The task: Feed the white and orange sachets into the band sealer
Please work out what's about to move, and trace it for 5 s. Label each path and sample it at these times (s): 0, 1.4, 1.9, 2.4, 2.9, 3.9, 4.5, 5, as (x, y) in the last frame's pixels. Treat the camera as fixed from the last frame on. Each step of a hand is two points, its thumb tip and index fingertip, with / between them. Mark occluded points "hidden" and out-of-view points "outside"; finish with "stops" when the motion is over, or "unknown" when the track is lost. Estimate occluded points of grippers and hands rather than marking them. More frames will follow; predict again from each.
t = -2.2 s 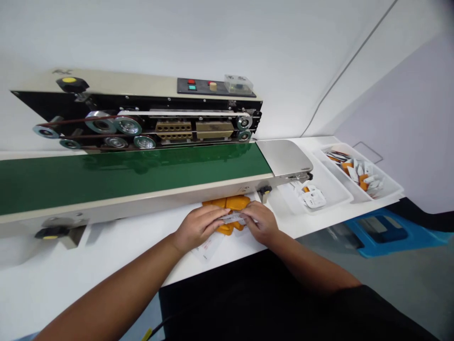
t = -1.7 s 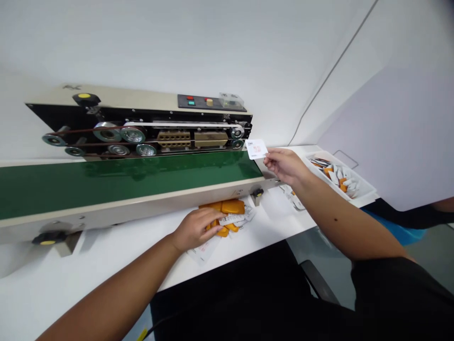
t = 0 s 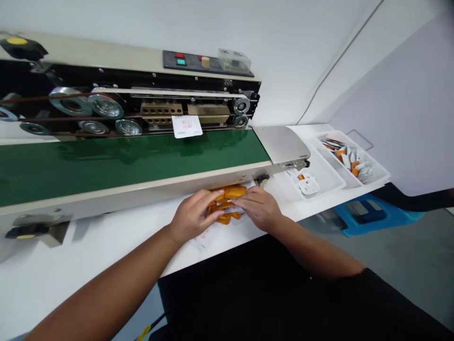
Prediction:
orange sachet: (228, 206) outside outside outside outside outside outside hidden
orange sachet: hidden hidden (235, 199) (236, 199) (250, 178) (232, 124) stops
left hand: (220, 211)/(223, 195) (218, 207)/(219, 204) (219, 206)/(225, 202) (222, 208)/(222, 194) (220, 206)/(219, 203) (223, 213)/(225, 209) (223, 213)/(225, 193) (220, 210)/(227, 203)
right hand: (242, 205)/(231, 207) (270, 134)/(268, 128) (240, 201)/(230, 195) (237, 199)/(237, 195) (249, 180)/(251, 175) (265, 141)/(267, 132) (229, 206)/(227, 202) (229, 209)/(227, 202)

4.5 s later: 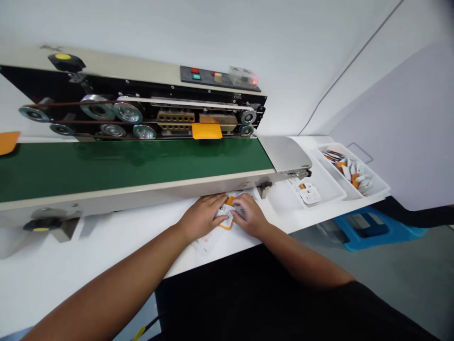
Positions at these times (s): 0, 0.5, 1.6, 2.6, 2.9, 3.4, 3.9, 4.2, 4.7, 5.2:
white sachet: (227, 212) (235, 212) (262, 128) (202, 132) (202, 132) (202, 132) (202, 132) (202, 132) (202, 132) hidden
orange sachet: hidden hidden hidden (231, 212) (231, 214) (241, 210) (255, 163) (267, 133) (260, 138) (251, 130)
left hand: (226, 217)/(228, 198) (224, 214)/(231, 207) (226, 218)/(232, 206) (219, 211)/(231, 206) (224, 217)/(231, 209) (218, 209)/(228, 204) (224, 213)/(229, 203) (222, 209)/(227, 204) stops
right hand: (232, 211)/(230, 207) (232, 213)/(230, 206) (266, 133)/(269, 133) (236, 215)/(228, 205) (235, 215)/(227, 207) (241, 208)/(235, 200) (268, 164)/(269, 164) (276, 137)/(275, 137) (264, 127)/(272, 133) (260, 113)/(264, 121)

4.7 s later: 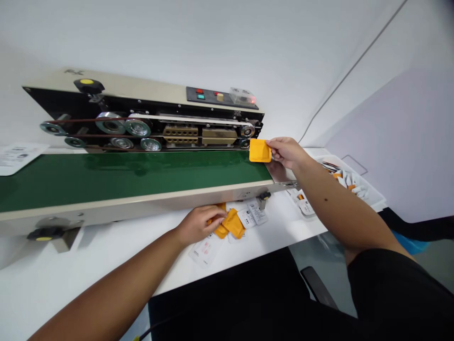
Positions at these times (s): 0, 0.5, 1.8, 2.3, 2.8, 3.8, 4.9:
orange sachet: (260, 151) (250, 143) (250, 143) (250, 143) (250, 143) hidden hidden
orange sachet: hidden hidden (219, 216) (232, 207) (233, 212) (267, 144) (230, 145)
left hand: (221, 218)/(226, 216) (222, 220)/(228, 217) (215, 208)/(215, 209) (229, 215)/(222, 221) (228, 216)/(226, 215) (224, 229)/(230, 209) (227, 234)/(236, 215)
right hand: (263, 141)/(270, 146) (259, 128)/(263, 135) (233, 235)/(230, 224) (240, 215)/(241, 224) (240, 218)/(238, 221) (270, 144)/(271, 141) (243, 230)/(233, 222)

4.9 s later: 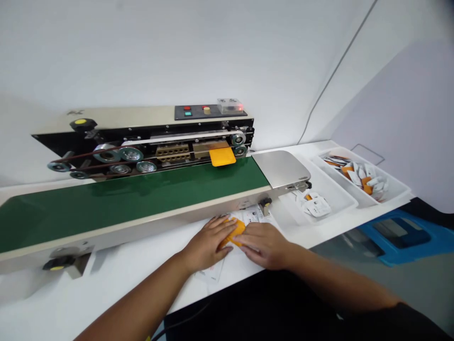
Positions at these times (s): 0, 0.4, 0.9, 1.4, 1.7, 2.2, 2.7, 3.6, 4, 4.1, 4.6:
orange sachet: (236, 230) (237, 237) (240, 238) (227, 219) (230, 218) (232, 243) (257, 162) (189, 162) stops
orange sachet: hidden hidden hidden hidden hidden (222, 222) (222, 232) (223, 229) (227, 238) (227, 240) (230, 254)
left hand: (231, 247)/(238, 226) (226, 237)/(234, 235) (229, 242)/(232, 240) (222, 226)/(220, 227) (223, 227)/(224, 219) (230, 236)/(228, 240) (228, 240)/(231, 230) (226, 234)/(229, 218) (231, 243)/(237, 225) (233, 248)/(238, 229) (236, 266)/(244, 243)
right hand: (245, 243)/(233, 235) (240, 245)/(227, 226) (242, 243)/(236, 241) (243, 240)/(240, 231) (243, 241)/(239, 230) (239, 241)/(238, 240) (264, 165)/(264, 168) (239, 254)/(232, 238) (237, 244)/(233, 226) (238, 245)/(235, 225) (242, 253)/(236, 252)

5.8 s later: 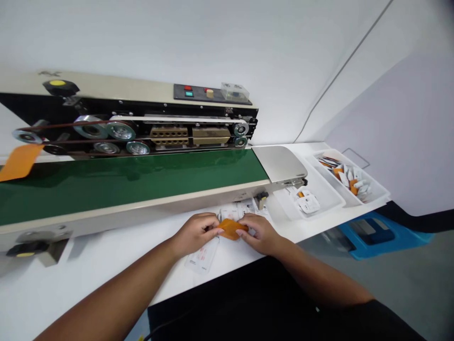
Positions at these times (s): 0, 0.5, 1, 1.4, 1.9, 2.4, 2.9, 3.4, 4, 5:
orange sachet: (231, 228) (262, 144) (234, 146) (234, 146) (234, 146) (234, 146) (234, 146) (234, 146) (234, 146) hidden
white sachet: hidden (229, 224) (229, 224) (227, 231) (231, 234) (235, 223) (233, 222) (272, 171) (257, 150) (213, 145)
left hand: (224, 229)/(213, 235) (223, 237)/(223, 229) (220, 231)/(220, 228) (216, 230)/(219, 229) (225, 235)/(227, 229) (221, 225)/(222, 224) (217, 219)/(217, 218) (217, 219)/(217, 218) (219, 219)/(218, 220) (217, 223)/(216, 221)
right hand: (237, 230)/(239, 232) (268, 147)/(269, 147) (260, 169)/(256, 163) (230, 242)/(220, 227) (237, 240)/(228, 231) (233, 234)/(235, 218) (240, 232)/(241, 228) (276, 173)/(272, 170) (256, 141)/(259, 138) (234, 221)/(230, 219)

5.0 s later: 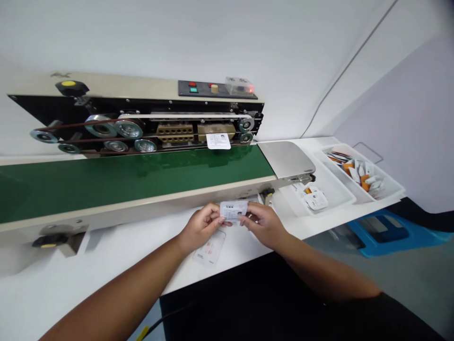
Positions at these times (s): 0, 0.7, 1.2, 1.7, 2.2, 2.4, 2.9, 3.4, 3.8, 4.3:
white sachet: (233, 211) (260, 133) (257, 135) (239, 141) stops
white sachet: (209, 248) (209, 248) (209, 248) (209, 248) (209, 265) (218, 236) (238, 211) (255, 185) (264, 140) (236, 140)
left hand: (224, 218)/(222, 216) (228, 229)/(229, 228) (228, 227)/(227, 228) (227, 226)/(226, 229) (221, 217)/(219, 223) (218, 228)/(228, 222) (226, 214)/(223, 220) (228, 221)/(226, 222) stops
right hand: (240, 216)/(236, 215) (263, 136)/(267, 138) (262, 138)/(267, 140) (272, 143)/(268, 142) (215, 281)/(199, 270) (227, 250)/(218, 249) (247, 216)/(245, 204) (261, 192)/(255, 187) (268, 146)/(268, 143) (262, 151)/(261, 142)

